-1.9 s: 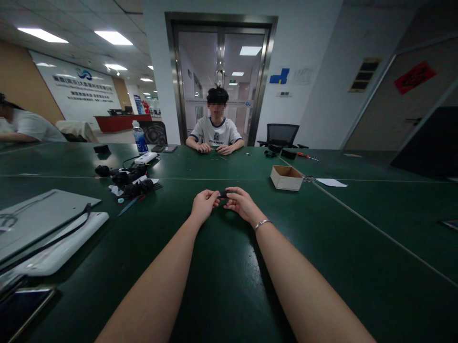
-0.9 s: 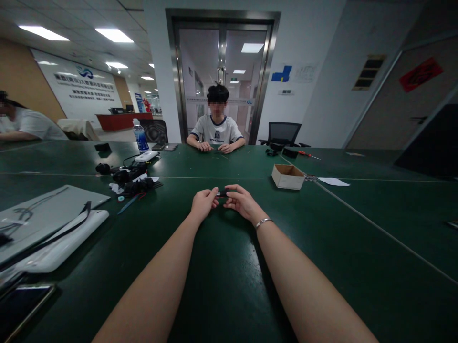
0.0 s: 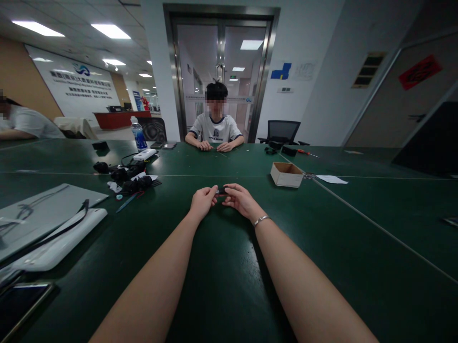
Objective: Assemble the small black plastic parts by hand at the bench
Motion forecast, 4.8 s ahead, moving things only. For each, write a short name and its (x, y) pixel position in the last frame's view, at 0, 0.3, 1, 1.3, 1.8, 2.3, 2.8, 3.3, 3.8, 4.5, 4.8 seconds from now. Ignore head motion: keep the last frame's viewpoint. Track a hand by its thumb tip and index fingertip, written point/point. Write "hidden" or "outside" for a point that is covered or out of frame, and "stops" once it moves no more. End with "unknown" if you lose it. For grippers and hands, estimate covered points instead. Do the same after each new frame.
left hand: (218, 185)/(217, 196) (223, 190)/(219, 192) (216, 195)/(216, 194) (215, 186)/(216, 185) (216, 189)/(215, 186) (218, 190)/(216, 186) (216, 190)/(217, 188) (215, 187)/(216, 187) (218, 191)/(219, 188) stops

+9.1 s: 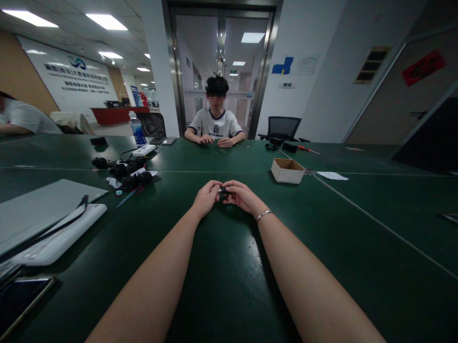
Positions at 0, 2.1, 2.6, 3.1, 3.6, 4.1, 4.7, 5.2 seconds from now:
small black plastic part with metal bolt: (223, 191) hidden (304, 229) (232, 197) (232, 194) (232, 192) stops

